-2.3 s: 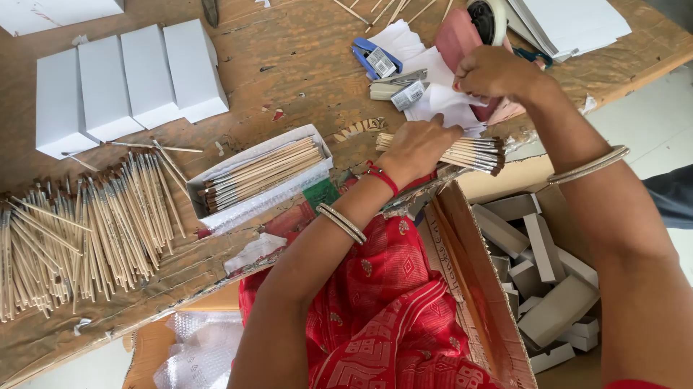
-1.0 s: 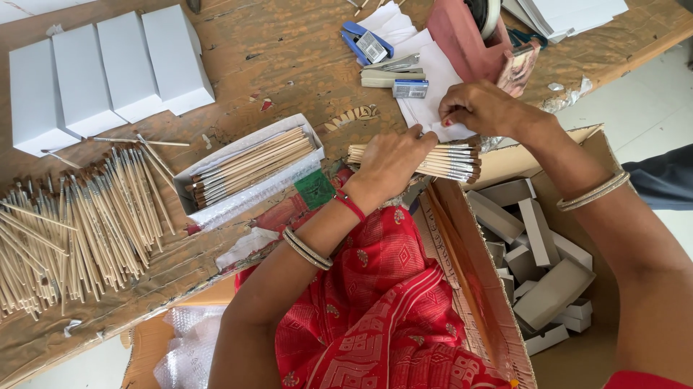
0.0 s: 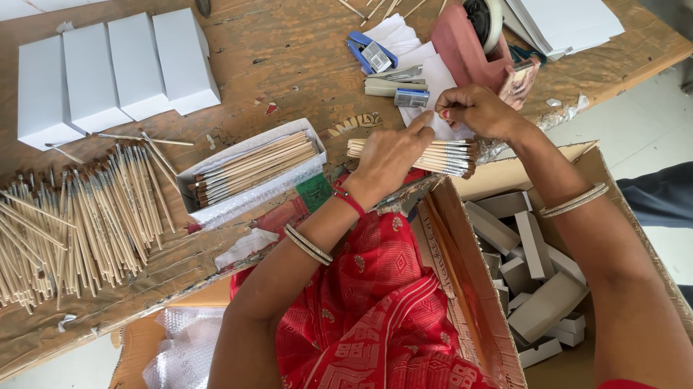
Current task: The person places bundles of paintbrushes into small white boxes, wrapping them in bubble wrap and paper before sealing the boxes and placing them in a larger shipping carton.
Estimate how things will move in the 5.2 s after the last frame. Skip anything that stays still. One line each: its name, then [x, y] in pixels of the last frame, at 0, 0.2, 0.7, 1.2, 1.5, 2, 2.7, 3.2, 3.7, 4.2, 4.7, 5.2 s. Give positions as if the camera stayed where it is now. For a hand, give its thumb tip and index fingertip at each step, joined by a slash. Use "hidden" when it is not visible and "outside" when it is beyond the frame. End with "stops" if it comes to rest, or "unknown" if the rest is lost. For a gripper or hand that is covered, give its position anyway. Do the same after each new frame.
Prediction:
bundle of wooden paintbrushes: [424, 155] [426, 156] [424, 154] [424, 152] [427, 152] [448, 155] [247, 102] [256, 164] [258, 168] [256, 171] [258, 173] [249, 180]
open white box base: [252, 172] [252, 172] [252, 172] [252, 172] [252, 172] [252, 172] [252, 172] [252, 172] [252, 172] [256, 179] [257, 180] [254, 186]
white paper sheet: [442, 103] [442, 105] [437, 106] [436, 111] [433, 112] [284, 188] [266, 151] [183, 179] [239, 150] hidden hidden hidden
bubble wrap sheet: [261, 193] [261, 193] [261, 193] [261, 193] [261, 193] [261, 193] [261, 193] [261, 193] [261, 193] [267, 201] [284, 236] [269, 246]
left hand: [401, 150]/[419, 134] [405, 149]/[420, 135] [404, 145]/[422, 133] [401, 147]/[417, 135] [409, 142]/[422, 137] [433, 120]/[433, 103] [252, 131]/[243, 106] [276, 188]/[245, 156] [230, 193]/[215, 161] [205, 245]/[164, 182] [212, 239]/[173, 179] [341, 167]/[348, 134]
right hand: [443, 116]/[439, 117] [440, 115]/[440, 119] [434, 130]/[439, 122] [443, 117]/[446, 118] [445, 116]/[450, 115] [285, 151]/[285, 146] [282, 121]/[282, 118] [255, 170]/[249, 132] [276, 184]/[268, 138] [322, 176]/[295, 123] [326, 173]/[306, 118] [500, 326]/[502, 332]

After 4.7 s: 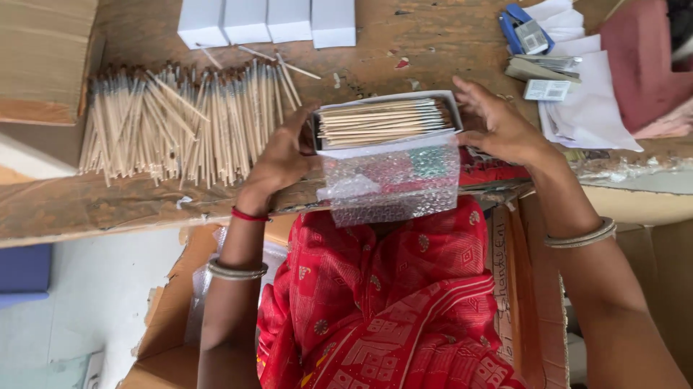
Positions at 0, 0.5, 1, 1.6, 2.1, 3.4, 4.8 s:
white paper sheet: [590, 106] [590, 106] [586, 101] [643, 101] [459, 134] [391, 121] [394, 108]
bubble wrap sheet: [392, 186] [401, 181] [401, 181] [401, 181] [401, 181] [401, 181] [394, 118]
left hand: [328, 165]/[317, 100] [485, 134]/[511, 102] [538, 122]/[558, 106] [565, 142]/[576, 132] [435, 126]/[442, 115] [395, 143]/[374, 106] [353, 109]/[353, 113]
right hand: [452, 140]/[455, 80] [660, 324]/[653, 332] [585, 128]/[582, 123] [681, 72]/[663, 64] [462, 115]/[464, 99] [411, 151]/[399, 105] [437, 110]/[433, 112]

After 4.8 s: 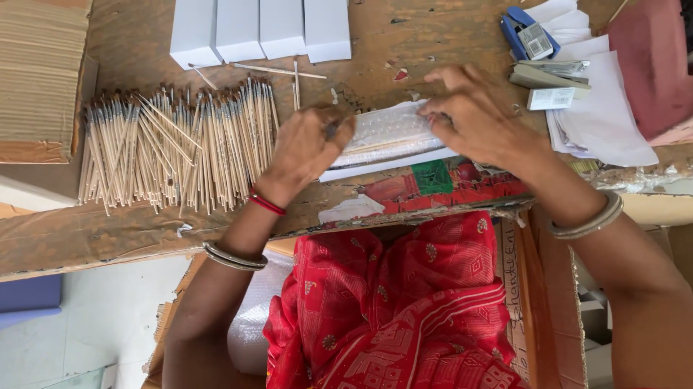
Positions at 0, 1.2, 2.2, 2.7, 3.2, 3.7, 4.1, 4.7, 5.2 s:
open white box base: [384, 146] [384, 146] [382, 121] [355, 163] [372, 196] [387, 189] [382, 194] [380, 196] hidden
white box lid: hidden hidden hidden [386, 124] [380, 168] [392, 155] [393, 154] [387, 168] [383, 125]
white paper sheet: [388, 119] hidden [394, 105] hidden hidden hidden hidden hidden hidden
bubble wrap sheet: [386, 136] hidden [401, 112] hidden hidden hidden hidden hidden hidden
right hand: [433, 119]/[429, 120] [601, 360]/[603, 364] unknown

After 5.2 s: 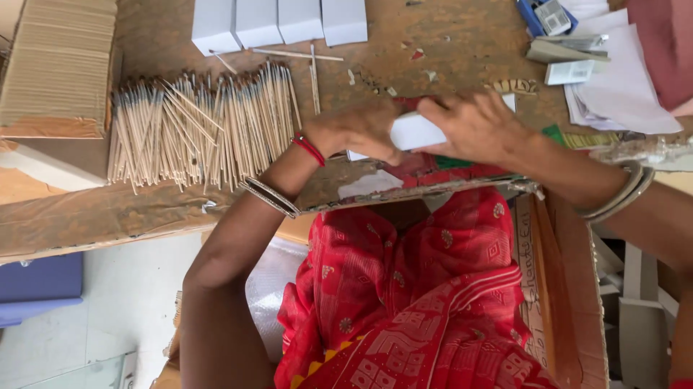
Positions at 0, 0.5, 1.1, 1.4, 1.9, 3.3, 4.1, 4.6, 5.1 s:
white box lid: [428, 128] [442, 151] [460, 150] [454, 148] [457, 145] [428, 103] [450, 103] [455, 109] [459, 138]
piece of clear tape: hidden hidden hidden hidden hidden hidden outside [637, 134] [472, 180]
left hand: [393, 169]/[399, 142] [425, 161]/[431, 147] [422, 162]/[421, 150] [420, 162]/[418, 151] [426, 159]/[435, 145] [428, 112]/[428, 69] [453, 88]/[444, 69] [454, 137]/[459, 117] [458, 175]/[472, 150]
right hand: [423, 149]/[429, 110] [434, 182]/[446, 137] outside outside outside [497, 173]/[491, 162] outside outside/[607, 162] [586, 150]/[470, 174]

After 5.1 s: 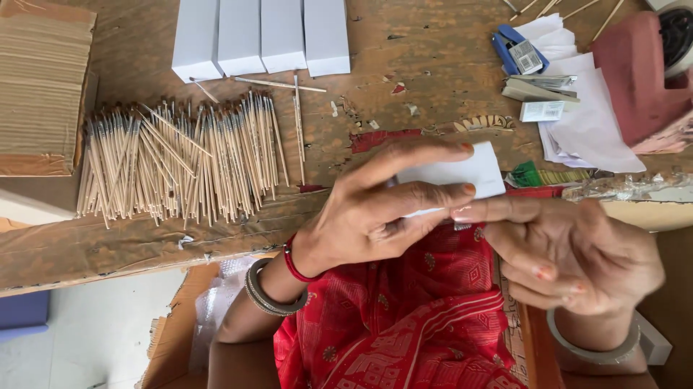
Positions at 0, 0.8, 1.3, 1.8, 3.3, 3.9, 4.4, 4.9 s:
white box lid: [449, 178] [453, 171] [466, 171] [455, 172] [427, 129] [426, 126] [426, 130] [417, 202]
piece of clear tape: hidden hidden hidden hidden hidden outside outside [434, 237]
left hand: [448, 214]/[464, 193] [418, 203]/[428, 164] [427, 189]/[429, 179] [409, 189]/[419, 181] [451, 127]/[454, 104] [432, 117]/[418, 104] [429, 135]/[428, 103] [420, 229]/[408, 207]

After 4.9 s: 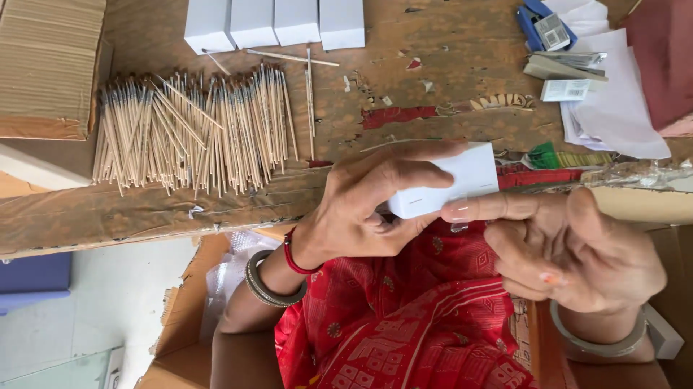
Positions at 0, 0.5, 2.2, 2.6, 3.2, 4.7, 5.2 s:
white box lid: [444, 180] [437, 130] hidden hidden hidden [397, 23] [397, 23]
bubble wrap sheet: [230, 281] [230, 281] [230, 281] [238, 267] [296, 293] hidden [435, 226]
left hand: [445, 209]/[435, 185] [414, 175]/[436, 167] [269, 271]/[249, 271] [224, 272]/[222, 272] [295, 260]/[299, 247] unknown
right hand: [583, 184]/[457, 211] [522, 176]/[432, 191] unknown

